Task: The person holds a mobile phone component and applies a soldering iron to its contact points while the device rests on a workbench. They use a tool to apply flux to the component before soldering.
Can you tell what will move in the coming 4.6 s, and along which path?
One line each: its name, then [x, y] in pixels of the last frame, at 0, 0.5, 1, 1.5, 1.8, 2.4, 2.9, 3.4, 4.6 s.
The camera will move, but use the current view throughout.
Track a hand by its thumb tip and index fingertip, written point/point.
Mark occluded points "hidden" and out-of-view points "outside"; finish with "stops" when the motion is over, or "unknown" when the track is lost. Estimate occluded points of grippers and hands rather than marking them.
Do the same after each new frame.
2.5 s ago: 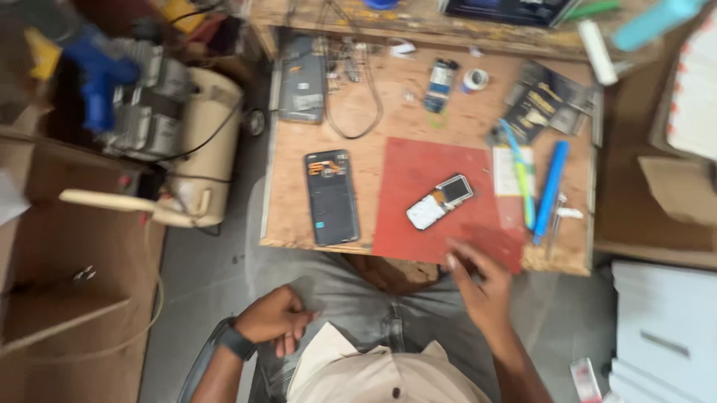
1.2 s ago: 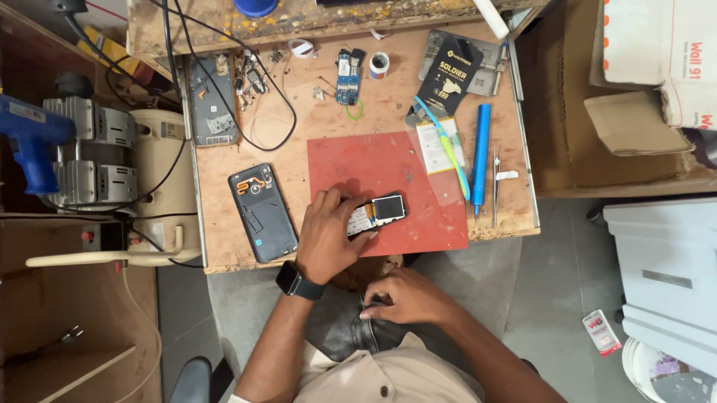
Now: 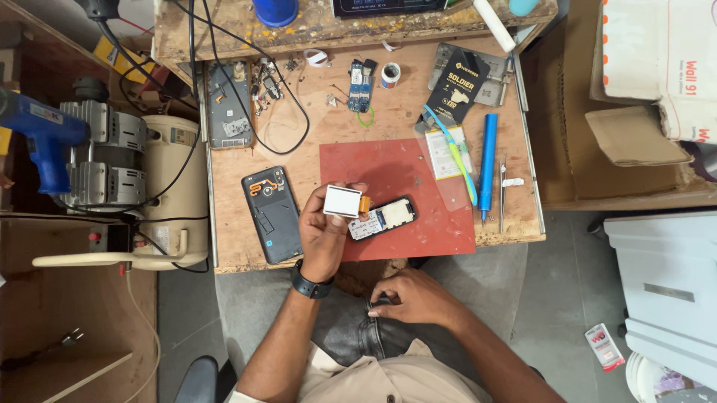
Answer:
small LCD screen with orange flex cable: [343, 201] [352, 216] [357, 218] [358, 219] [356, 216] [368, 217] [377, 215] [383, 216] [398, 213]
left hand: [342, 213]/[343, 187] [362, 225]/[340, 202] [366, 229]/[345, 207] [367, 228]/[347, 207] [365, 227]/[346, 205] [374, 227]/[366, 202] [376, 228]/[373, 202] [382, 230]/[379, 203] [396, 226]/[386, 193]

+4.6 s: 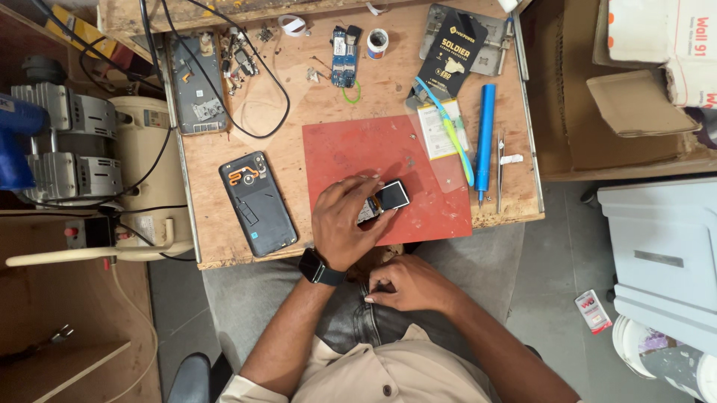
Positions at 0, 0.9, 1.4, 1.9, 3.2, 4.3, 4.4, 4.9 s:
small LCD screen with orange flex cable: [391, 197] [389, 200] [388, 198] [388, 197] [364, 192] [369, 202] [375, 207] [364, 211]
left hand: [390, 210]/[377, 176] [387, 214]/[373, 184] [386, 213]/[373, 183] [385, 212]/[373, 184] [362, 210]/[354, 177] [358, 208]/[360, 199] [362, 212]/[364, 203] [371, 223]/[364, 193]
right hand: [369, 301]/[379, 293] [369, 301]/[378, 293] [370, 301]/[378, 293] [369, 303]/[379, 294] [372, 304]/[379, 295] [396, 253]/[395, 244] [404, 242]/[410, 228] [382, 228]/[388, 215]

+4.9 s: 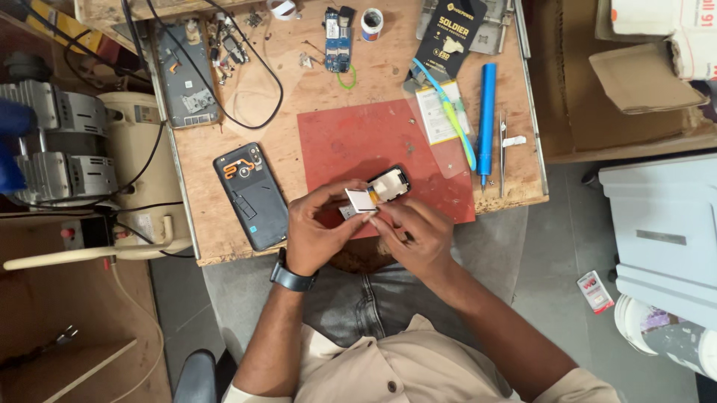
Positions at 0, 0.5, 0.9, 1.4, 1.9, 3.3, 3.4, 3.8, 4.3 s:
small LCD screen with orange flex cable: [360, 200] [354, 201] [355, 203] [357, 202] [365, 199] [397, 187] [401, 188] [417, 182] [401, 176]
opened keypad phone body: [374, 195] [374, 195] [374, 195] [374, 195] [374, 195] [369, 194] [364, 193] stops
left hand: [367, 213]/[359, 182] [360, 213]/[355, 184] [361, 215]/[355, 185] [363, 216]/[356, 184] [366, 211]/[358, 183] [376, 214]/[362, 170] [373, 211]/[357, 168] [367, 196]/[331, 159] [336, 211]/[377, 167]
right hand: [379, 217]/[385, 204] [379, 211]/[379, 196] [373, 214]/[371, 201] [375, 213]/[370, 200] [381, 212]/[377, 203] [405, 189]/[406, 185] [408, 188]/[409, 185] [419, 177]/[420, 167] [406, 188]/[421, 144]

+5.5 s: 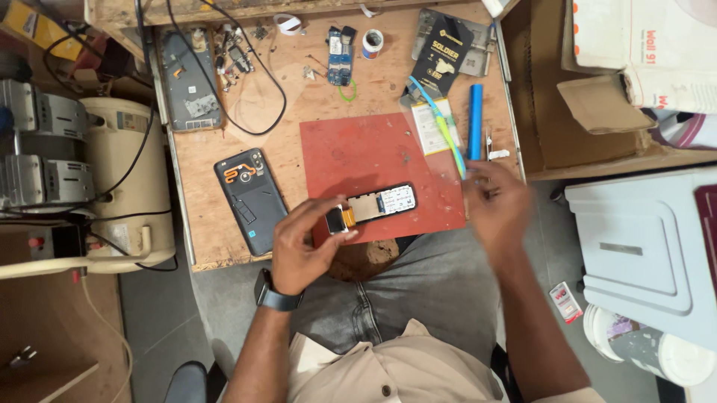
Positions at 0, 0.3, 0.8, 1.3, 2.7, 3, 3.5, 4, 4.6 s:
metal tweezers: [490, 146] [488, 167] [521, 168] [597, 142] hidden [345, 82] [344, 77] [316, 80] [314, 83]
blue flux jar: hidden hidden hidden outside [305, 110] [309, 118] stops
right hand: [462, 181]/[467, 167] [494, 181]/[502, 182] [526, 165]/[534, 166] [582, 144]/[579, 145] [313, 141]/[330, 48] [359, 103]/[357, 74] [371, 80]/[377, 79] [338, 84]/[340, 80] [330, 93]/[334, 92]

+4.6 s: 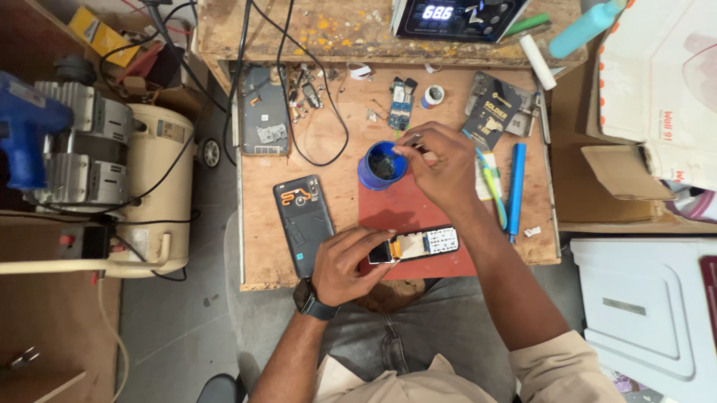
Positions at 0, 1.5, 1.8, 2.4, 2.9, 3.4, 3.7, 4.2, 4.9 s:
metal tweezers: [412, 143] [477, 191] [445, 228] [432, 261] [431, 264] [430, 266] [425, 266] [424, 267] [418, 274]
left hand: [390, 262]/[389, 232] [365, 244]/[379, 220] [380, 257]/[391, 226] [389, 270]/[392, 230] [388, 271]/[392, 230] [391, 273]/[393, 231] stops
right hand: [400, 144]/[404, 144] [498, 197]/[500, 197] [456, 238]/[455, 227] [432, 265]/[433, 257] [431, 269]/[434, 262] [432, 271]/[437, 263] [432, 273]/[436, 266] [432, 273]/[437, 268] [427, 279]/[433, 279]

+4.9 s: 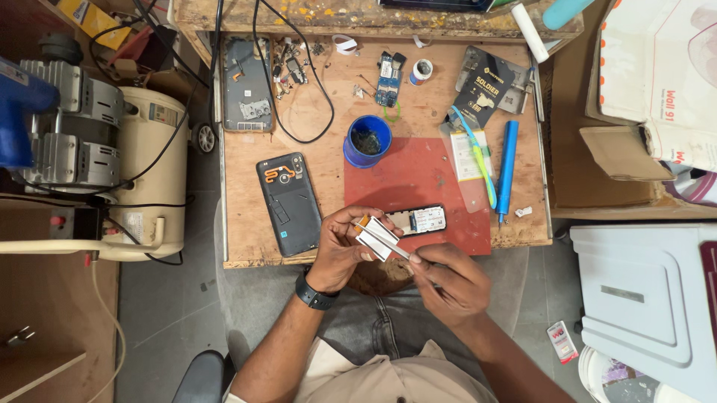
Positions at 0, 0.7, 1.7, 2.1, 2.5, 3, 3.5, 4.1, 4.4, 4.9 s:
metal tweezers: [403, 253] [404, 256] [401, 136] [403, 134] [450, 137] [437, 143] [440, 149] [438, 156] [443, 154] [447, 152]
left hand: [373, 257]/[379, 214] [375, 260]/[380, 218] [361, 250]/[376, 210] stops
right hand: [413, 258]/[418, 259] [413, 263]/[419, 265] [387, 135]/[394, 133] [390, 133]/[395, 130] [464, 136]/[466, 134] [435, 140]/[442, 140] [439, 150]/[443, 145] [444, 162]/[434, 153] [448, 157]/[441, 152] [454, 153]/[450, 145]

